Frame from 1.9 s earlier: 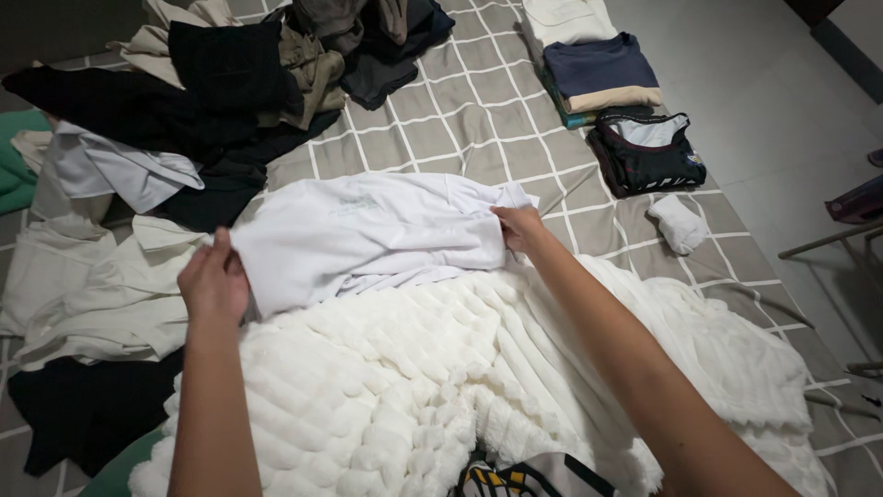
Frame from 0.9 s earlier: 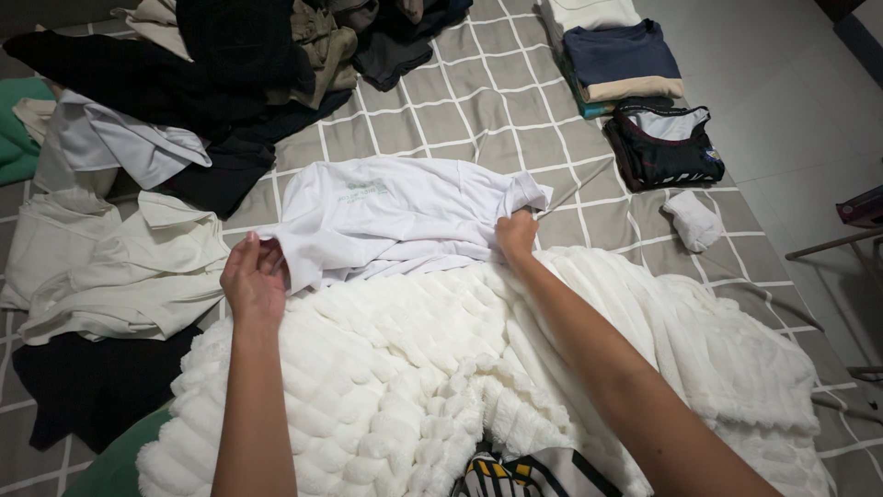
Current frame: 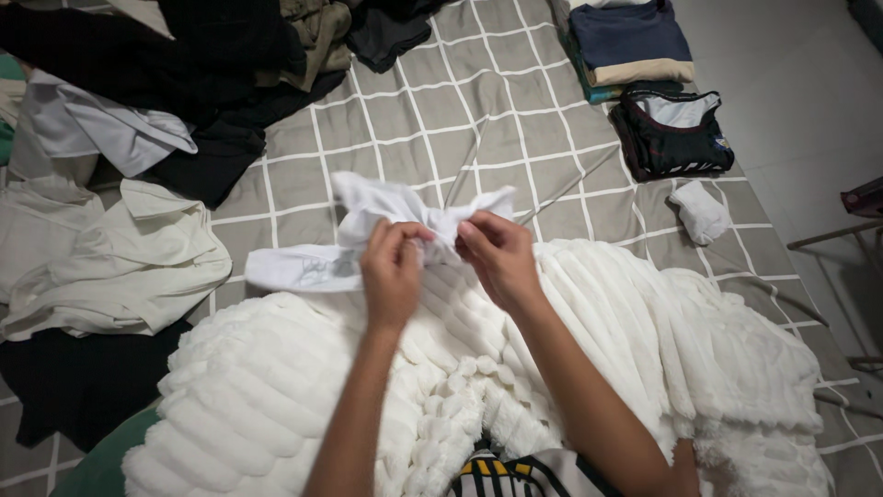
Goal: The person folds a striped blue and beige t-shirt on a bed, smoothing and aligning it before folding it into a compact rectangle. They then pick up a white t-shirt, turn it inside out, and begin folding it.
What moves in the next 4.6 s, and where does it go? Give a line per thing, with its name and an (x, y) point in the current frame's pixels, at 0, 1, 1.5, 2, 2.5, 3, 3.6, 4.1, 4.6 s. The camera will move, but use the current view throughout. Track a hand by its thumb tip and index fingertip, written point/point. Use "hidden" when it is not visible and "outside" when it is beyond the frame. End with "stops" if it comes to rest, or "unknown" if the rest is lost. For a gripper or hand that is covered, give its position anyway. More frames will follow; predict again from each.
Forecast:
white t-shirt: (393, 232) (435, 253) (387, 265) (447, 266) (447, 266) (462, 271) (472, 239) (472, 215) (477, 221)
left hand: (407, 241)/(419, 235) (426, 249)/(425, 231) (504, 254)/(491, 235) (484, 244)/(484, 228) (482, 240)/(477, 227) (477, 228)/(474, 221) (500, 247)/(483, 242) (484, 232)/(468, 232) (482, 221)/(464, 214)
right hand: (467, 227)/(461, 229) (540, 233)/(545, 214) (507, 232)/(543, 194) (522, 225)/(544, 206) (526, 235)/(525, 217) (509, 232)/(501, 221) (499, 168)/(501, 166) (478, 145)/(483, 145) (463, 151)/(470, 154)

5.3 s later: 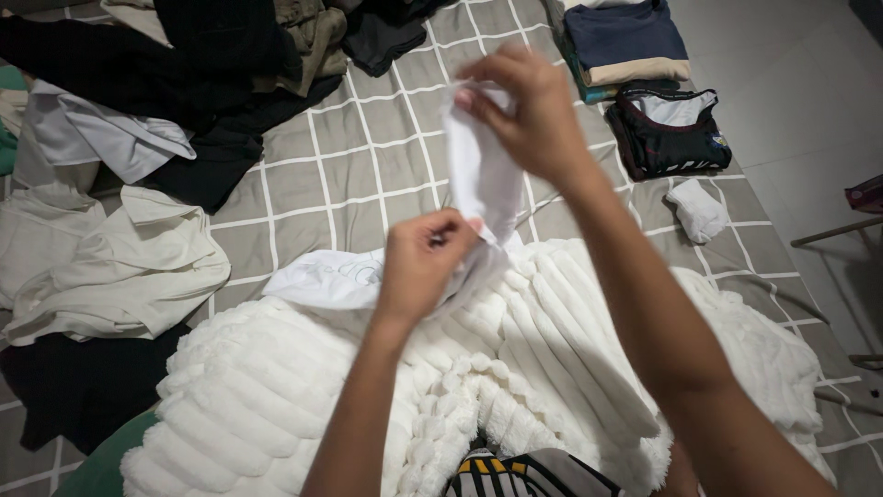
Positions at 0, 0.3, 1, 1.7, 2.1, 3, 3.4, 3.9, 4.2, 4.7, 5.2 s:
white t-shirt: (469, 242) (440, 266) (363, 139) (407, 128) (432, 191) (432, 203) (394, 32) (391, 85) (421, 177) (428, 162) (426, 167)
left hand: (479, 225)/(476, 239) (456, 205)/(457, 222) (19, 42)/outside (170, 83)/(165, 68) (263, 178)/(262, 177) (261, 162)/(258, 159) outside/(114, 0) outside (252, 56)/(243, 54) (320, 141)/(307, 150) (291, 170)/(291, 178)
right hand: (455, 104)/(466, 81) (471, 221)/(477, 206) (696, 25)/(689, 33) (619, 36)/(618, 56) (589, 128)/(590, 141) (605, 139)/(600, 155) outside outside (578, 30)/(570, 40) (543, 113)/(551, 125) (564, 129)/(568, 137)

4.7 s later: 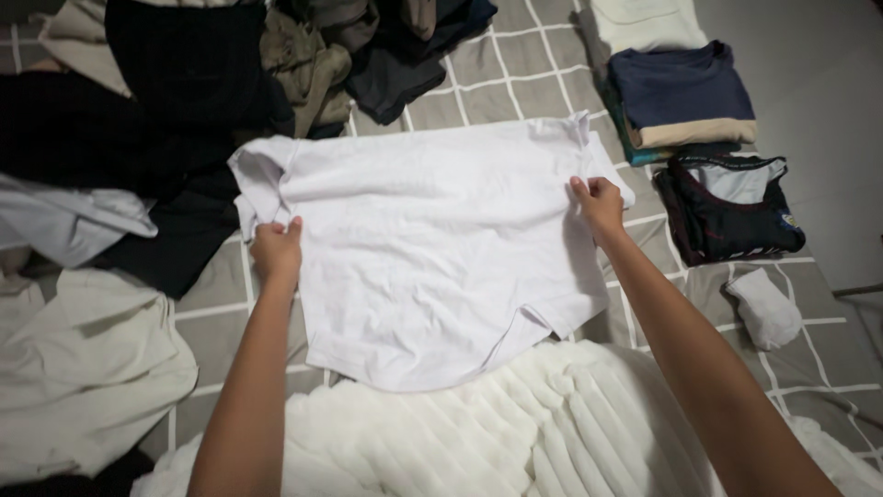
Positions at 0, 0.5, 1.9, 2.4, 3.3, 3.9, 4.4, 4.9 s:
white t-shirt: (435, 242) (434, 254) (439, 240) (443, 237) (431, 213) (509, 303) (507, 253) outside
left hand: (299, 220)/(283, 229) (262, 265)/(263, 272) (263, 283)/(268, 295) (270, 297)/(261, 291) (491, 364)/(491, 352) (434, 298)/(421, 264) (335, 226)/(349, 221) outside
right hand: (575, 181)/(583, 191) (603, 204)/(605, 211) (620, 237)/(615, 235) (616, 249)/(627, 268) (492, 280)/(490, 251) (663, 486)/(645, 447) (777, 231)/(797, 217) outside

